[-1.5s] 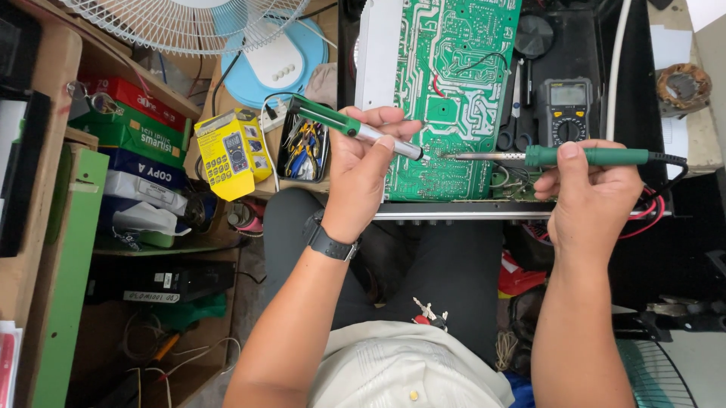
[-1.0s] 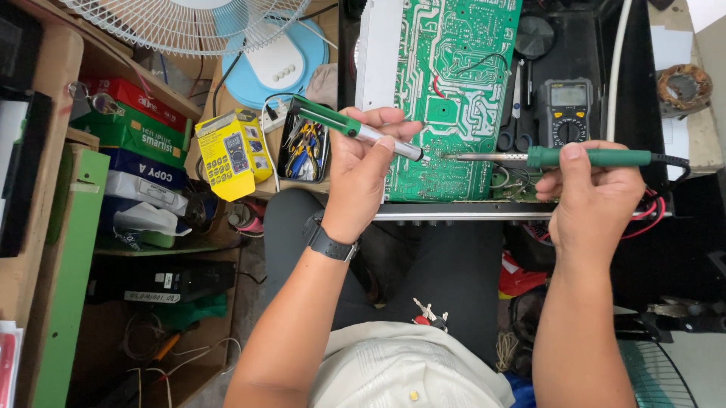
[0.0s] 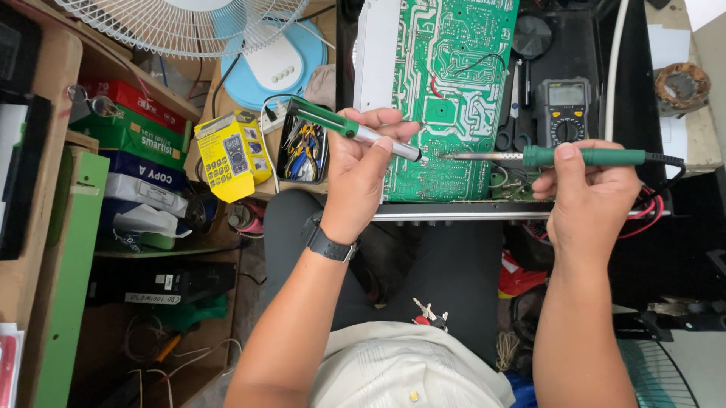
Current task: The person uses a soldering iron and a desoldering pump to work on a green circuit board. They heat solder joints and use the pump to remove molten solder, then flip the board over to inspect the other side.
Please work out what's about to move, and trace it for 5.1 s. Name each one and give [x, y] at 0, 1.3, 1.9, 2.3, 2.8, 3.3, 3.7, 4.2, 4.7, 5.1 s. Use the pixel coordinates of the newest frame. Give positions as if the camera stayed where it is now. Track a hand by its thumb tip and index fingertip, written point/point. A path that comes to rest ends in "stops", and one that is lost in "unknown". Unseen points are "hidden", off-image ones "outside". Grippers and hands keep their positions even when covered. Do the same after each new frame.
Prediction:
green-handled soldering iron: [548, 156] [538, 188] [538, 188] [536, 187] [539, 190] [543, 197] [483, 248] [478, 248] [473, 243] [475, 241]
green and silver desoldering pump: [353, 129] [367, 135] [367, 135] [366, 135] [365, 136] [364, 141] [365, 145] [372, 145] stops
left hand: [387, 137]/[378, 123] [405, 141]/[385, 127] [403, 141]/[385, 129] [403, 142]/[383, 129] [401, 143]/[381, 130] [400, 144]/[374, 134] [407, 144]/[377, 134] [413, 144]/[383, 134] stops
right hand: [566, 142]/[566, 152] [560, 187]/[557, 194] [558, 185]/[553, 191] [557, 184]/[552, 192] [562, 190]/[560, 197] [562, 199]/[572, 195] [471, 256]/[488, 254] [470, 254]/[478, 252] [466, 248]/[471, 245] [467, 247]/[472, 243]

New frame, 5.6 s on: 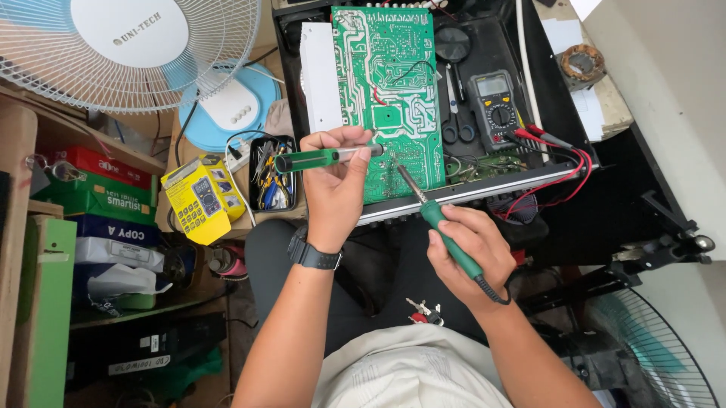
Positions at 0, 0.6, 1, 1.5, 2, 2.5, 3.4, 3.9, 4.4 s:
green-handled soldering iron: [438, 220] [439, 218] [433, 223] [425, 230] [416, 233] [411, 236] [491, 199] [487, 186] [511, 180]
right hand: [434, 229]/[437, 223] [437, 226]/[439, 220] [426, 230]/[430, 228] [421, 237]/[419, 236] [416, 242]/[409, 245] [411, 248]/[399, 250] [486, 204]/[501, 197] [494, 182]/[499, 180] [527, 175]/[524, 175]

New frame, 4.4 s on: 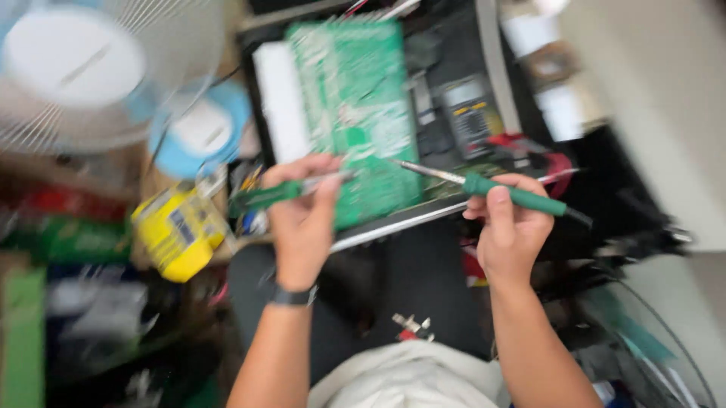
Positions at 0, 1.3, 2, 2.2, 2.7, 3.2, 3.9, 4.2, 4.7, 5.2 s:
green-handled soldering iron: [485, 187] [608, 35] [579, 52] stops
green and silver desoldering pump: [293, 189] [303, 186] [406, 232] [444, 217] [440, 134] [425, 114] stops
left hand: [332, 179]/[305, 177] [335, 179]/[311, 173] [427, 214]/[421, 186] [459, 228]/[466, 199] [406, 217]/[388, 225] unknown
right hand: [498, 185]/[496, 183] [584, 33]/[626, 13] [457, 203]/[420, 208] [457, 180]/[432, 187] [428, 124]/[446, 128] [408, 120]/[422, 123] [402, 147]/[399, 140] [403, 147]/[413, 122] [397, 154]/[410, 124] [385, 168]/[408, 123]

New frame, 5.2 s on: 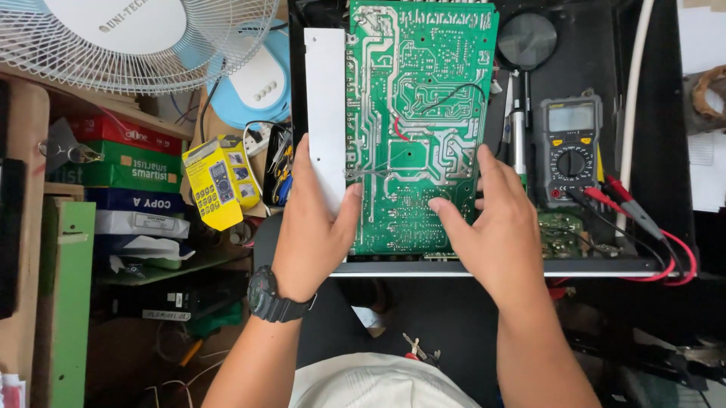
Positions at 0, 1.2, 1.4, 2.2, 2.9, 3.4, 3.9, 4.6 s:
green circuit board with aluminium heatsink: [404, 131] [408, 133] [413, 132] [402, 94] [431, 103] [423, 124] [402, 86] [369, 97]
left hand: [355, 189]/[305, 136] [362, 195]/[311, 124] [360, 194]/[309, 122] [337, 178]/[279, 95] [348, 189]/[323, 116] [364, 200]/[306, 113] [336, 163]/[321, 115] [324, 174]/[393, 181]
right hand: [437, 202]/[485, 150] [446, 195]/[488, 146] [461, 189]/[496, 145] [592, 169]/[554, 140] [477, 311]/[479, 302] [371, 151]/[369, 143] [575, 162]/[580, 159] [417, 234]/[408, 232]

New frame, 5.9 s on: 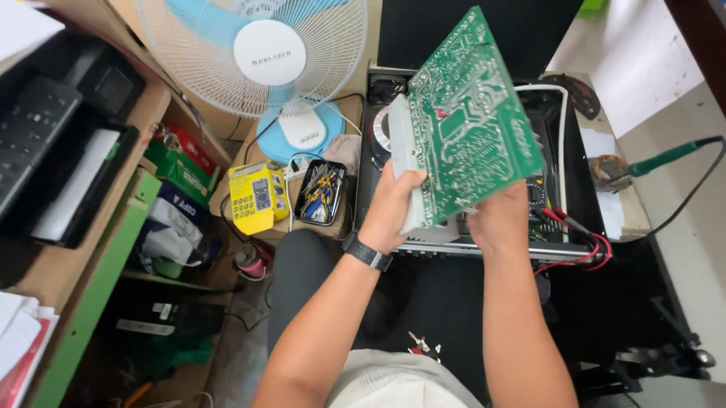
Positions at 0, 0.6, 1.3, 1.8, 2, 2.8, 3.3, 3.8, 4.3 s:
green circuit board with aluminium heatsink: [463, 125] [455, 135] [454, 133] [459, 131] [459, 133] [454, 152] [446, 170] [448, 199] [535, 101]
left hand: [425, 170]/[415, 150] [416, 180]/[390, 153] [416, 182]/[388, 156] [422, 175]/[381, 136] [420, 173]/[379, 129] [409, 154]/[407, 124] [417, 159]/[420, 129] [428, 161]/[421, 98] [418, 99]/[422, 87]
right hand: [471, 169]/[467, 173] [468, 173]/[464, 174] [478, 171]/[475, 168] [495, 174]/[492, 167] [520, 179]/[518, 171] [539, 181]/[547, 152] [512, 136]/[494, 113] [433, 156]/[419, 119] [552, 42]/[538, 55]

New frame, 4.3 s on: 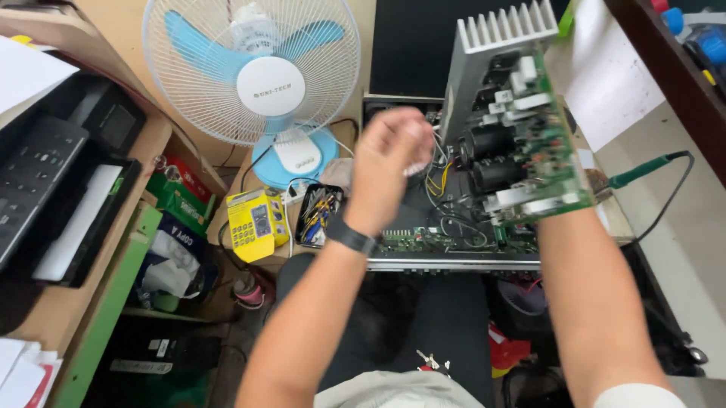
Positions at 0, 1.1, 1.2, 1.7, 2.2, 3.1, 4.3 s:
green circuit board with aluminium heatsink: [516, 122] [424, 168] [407, 179] [365, 216] [348, 229] [358, 238] [523, 142]
left hand: [415, 125]/[417, 114] [405, 184]/[412, 177] [393, 193]/[401, 183] [333, 210]/[343, 198] [316, 211]/[326, 199] [324, 224]/[336, 213] [512, 176]/[507, 166]
right hand: [527, 71]/[516, 82] [422, 138]/[423, 97] [403, 147]/[402, 108] [349, 181]/[335, 149] [333, 193]/[318, 162] [347, 197]/[324, 168] [473, 132]/[464, 103]

